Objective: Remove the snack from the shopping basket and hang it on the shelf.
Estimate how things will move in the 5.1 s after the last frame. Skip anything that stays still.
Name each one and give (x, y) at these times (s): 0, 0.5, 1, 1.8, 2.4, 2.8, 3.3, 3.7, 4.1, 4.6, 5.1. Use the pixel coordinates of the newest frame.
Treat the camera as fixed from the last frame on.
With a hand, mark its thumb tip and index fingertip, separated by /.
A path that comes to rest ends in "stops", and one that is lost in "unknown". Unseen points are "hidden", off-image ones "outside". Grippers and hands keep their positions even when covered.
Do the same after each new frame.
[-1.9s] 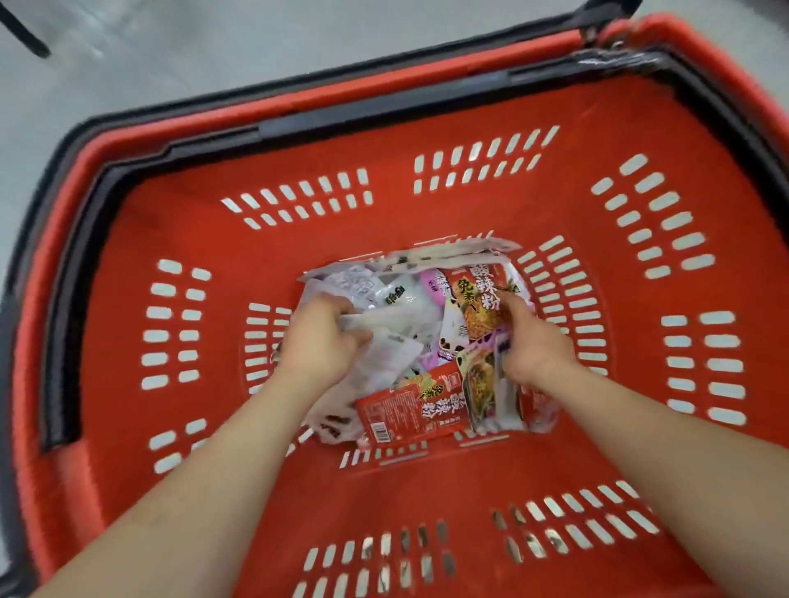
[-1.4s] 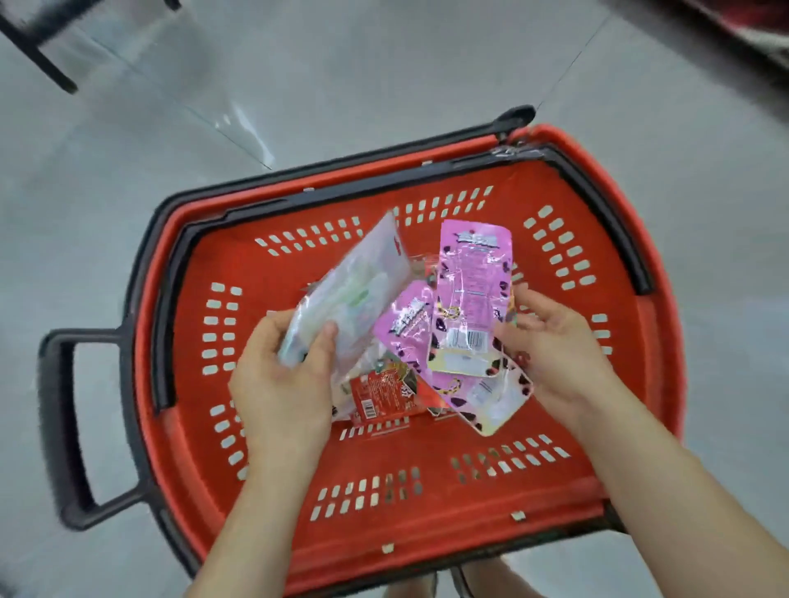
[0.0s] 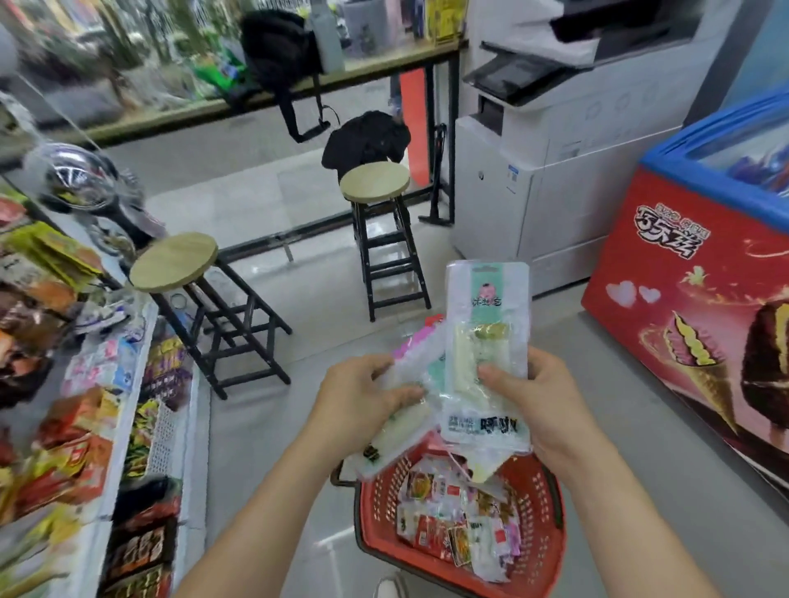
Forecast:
translucent white and green snack packet: (402, 413) outside outside hidden hidden hidden hidden hidden hidden hidden hidden
translucent white and green snack packet: (487, 355) (209, 330) outside hidden hidden hidden hidden hidden hidden hidden hidden
pink spotted snack packet: (419, 342) (142, 391) hidden hidden hidden hidden outside hidden hidden hidden hidden
left hand: (425, 385)/(411, 371) outside unknown
right hand: (473, 366)/(468, 349) (197, 336)/(213, 257) outside unknown

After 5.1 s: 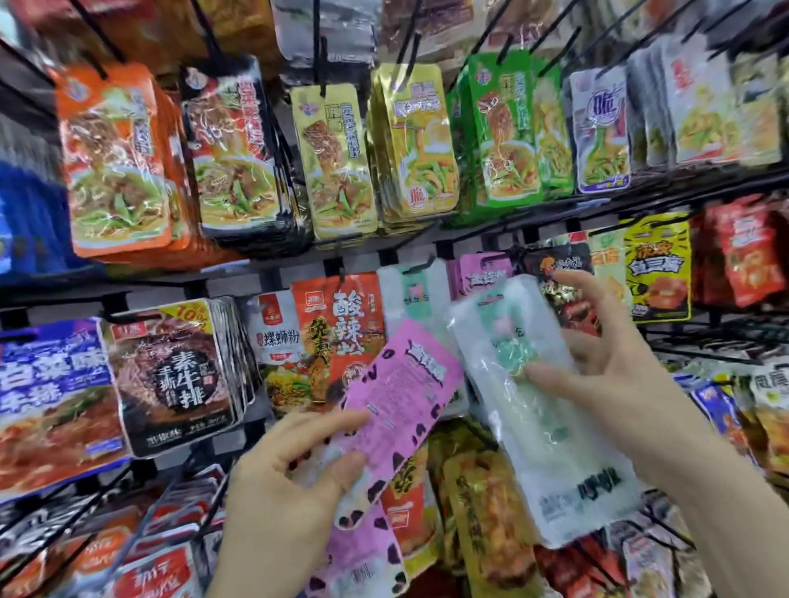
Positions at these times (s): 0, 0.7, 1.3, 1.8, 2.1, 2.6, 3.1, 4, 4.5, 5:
translucent white and green snack packet: (540, 409) (458, 338) (427, 341) (428, 310) stops
pink spotted snack packet: (392, 417) (420, 409) (377, 399) (396, 376) (383, 346) (436, 399) (452, 409) (488, 448) (558, 327) (538, 323)
pink spotted snack packet: (364, 549) (402, 493) (341, 521) (407, 530) (433, 490) (472, 429) (500, 433) (530, 443) (608, 330) (618, 335)
red hot-and-sour noodle packet: (407, 499) (435, 472) (399, 462) (445, 442) (461, 405) (489, 345) (513, 333) (504, 334) (630, 281) (633, 273)
left hand: (367, 459)/(381, 419) (406, 425)/(436, 342) (356, 428)/(362, 354) (390, 405)/(366, 348) (377, 377)/(362, 348) (386, 429)/(406, 414) (360, 429)/(388, 396) (481, 366)/(479, 369) (534, 248)/(525, 244) (518, 247)/(519, 222)
right hand: (520, 363)/(536, 280) (440, 273)/(438, 241) (426, 301)/(417, 260) (450, 367)/(437, 308) unknown

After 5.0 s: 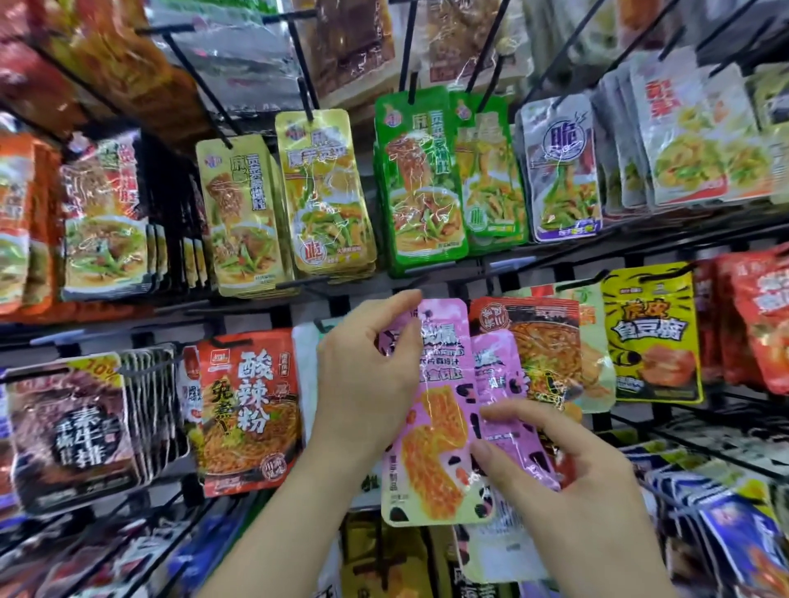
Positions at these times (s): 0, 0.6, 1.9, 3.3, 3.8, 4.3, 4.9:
pink spotted snack packet: (432, 413) (424, 390) (398, 346) hidden hidden hidden hidden
pink spotted snack packet: (508, 450) (538, 444) (379, 449) (434, 424) (440, 411) (435, 403) (430, 390)
red hot-and-sour noodle packet: (536, 364) (577, 366) (415, 445) (540, 445) (540, 445) (543, 425) (542, 442)
left hand: (416, 314)/(421, 283) (409, 371)/(412, 293) (418, 496)/(381, 415) (426, 350)/(415, 297) (424, 343)/(418, 291) (432, 353)/(414, 292) (447, 382)/(428, 336)
right hand: (464, 459)/(483, 412) (513, 457)/(560, 350) (374, 541)/(377, 454) (555, 447)/(546, 407) (541, 459)/(527, 406) (529, 408)/(523, 343) (531, 420)/(552, 342)

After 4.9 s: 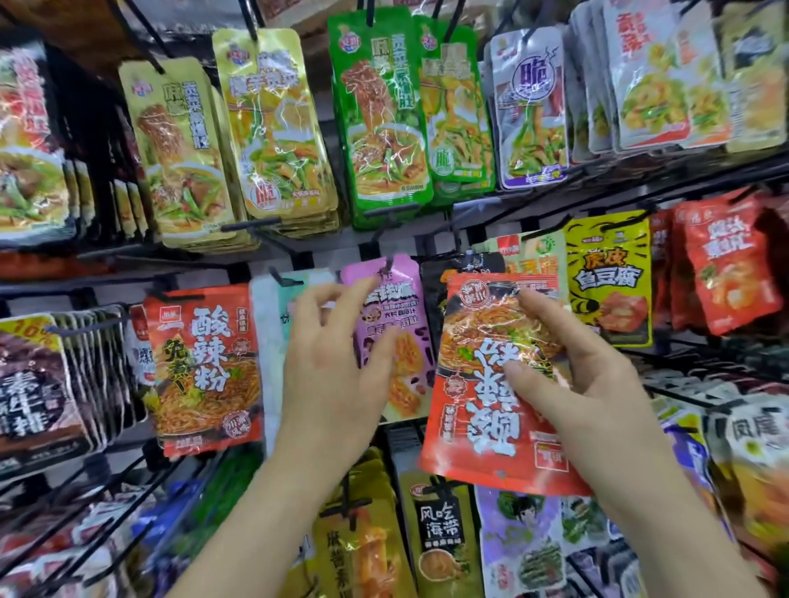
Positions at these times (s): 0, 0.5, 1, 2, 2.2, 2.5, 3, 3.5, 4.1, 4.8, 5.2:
red hot-and-sour noodle packet: (503, 382) (450, 383) (243, 596) (145, 396) (157, 403) (168, 391) (187, 373) (209, 371) (175, 373) hidden hidden
left hand: (410, 329)/(392, 284) (369, 444)/(356, 396) (206, 477)/(217, 474) (102, 328)/(114, 271) (116, 335)/(134, 283) (176, 381)/(148, 296) (190, 371)/(132, 305) (202, 358)/(155, 293) (172, 395)/(149, 316) unknown
right hand: (493, 362)/(514, 284) (458, 365)/(515, 306) (224, 521)/(263, 415) (161, 326)/(157, 274) (173, 331)/(176, 279) (186, 367)/(183, 290) (266, 358)/(257, 284) (257, 391)/(248, 323) (295, 407)/(291, 336) unknown

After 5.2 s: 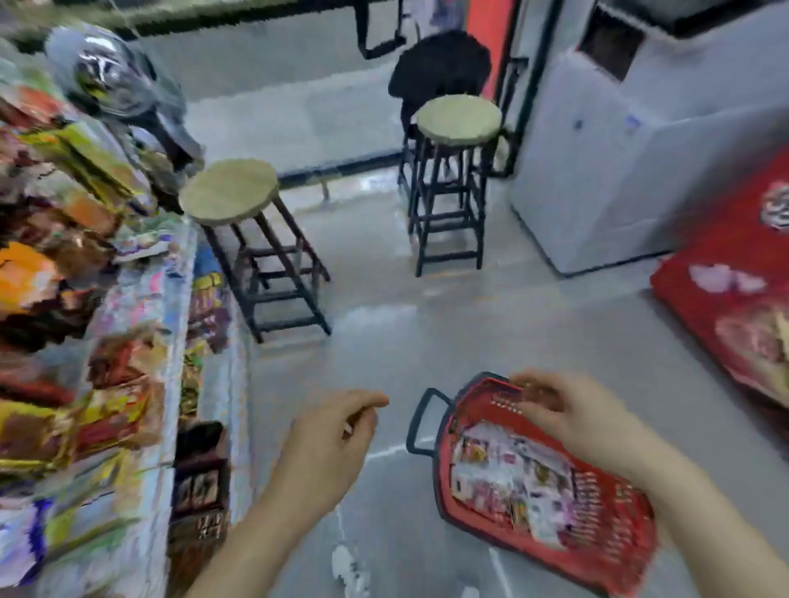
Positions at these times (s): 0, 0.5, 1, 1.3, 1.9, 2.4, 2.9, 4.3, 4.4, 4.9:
white snail noodle packet: hidden hidden hidden hidden hidden hidden hidden (565, 439) (575, 421) (627, 373)
red hot-and-sour noodle packet: hidden (560, 445) (550, 480) (545, 480) (512, 476) (524, 508) (526, 518) (632, 469) (647, 456) (737, 343)
left hand: (376, 415)/(395, 406) (494, 451)/(504, 440) (515, 471)/(515, 458) (520, 475)/(518, 454) (505, 479)/(511, 464) (502, 472)/(511, 474) (519, 471)/(519, 474) (536, 433)/(534, 436) (548, 417)/(544, 422) (594, 405)/(603, 396)
right hand: (521, 413)/(505, 389) (588, 493)/(591, 475) (549, 483)/(565, 477) (534, 480)/(563, 481) (527, 503)/(529, 473) (540, 513)/(533, 502) (552, 528)/(543, 517) (617, 481)/(671, 450) (634, 470)/(693, 428) (729, 386)/(730, 405)

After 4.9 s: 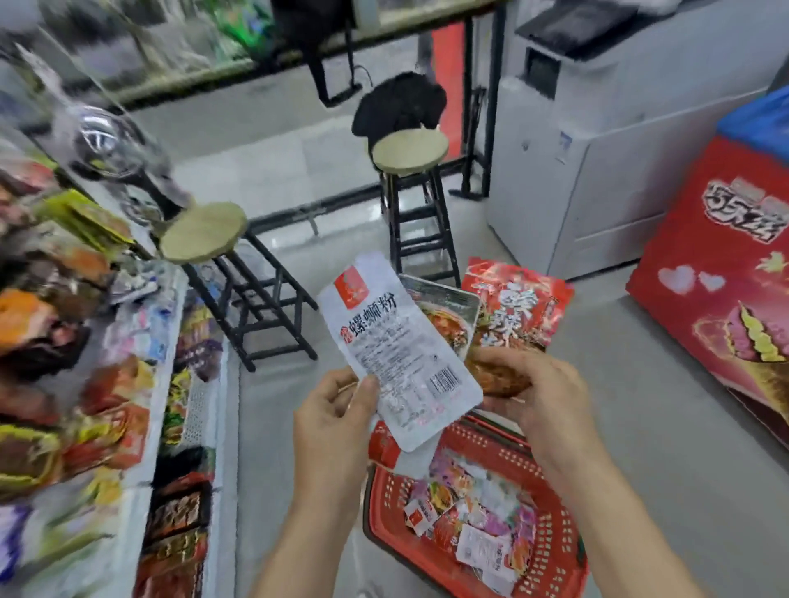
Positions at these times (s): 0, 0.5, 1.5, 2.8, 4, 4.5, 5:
white snail noodle packet: (398, 351) outside hidden hidden hidden hidden hidden
white snail noodle packet: (441, 327) (20, 409) hidden hidden hidden hidden hidden
red hot-and-sour noodle packet: (512, 321) (58, 337) hidden hidden hidden hidden hidden
left hand: (369, 380)/(375, 372) outside unknown
right hand: (479, 355)/(463, 369) (9, 451)/(10, 456) unknown

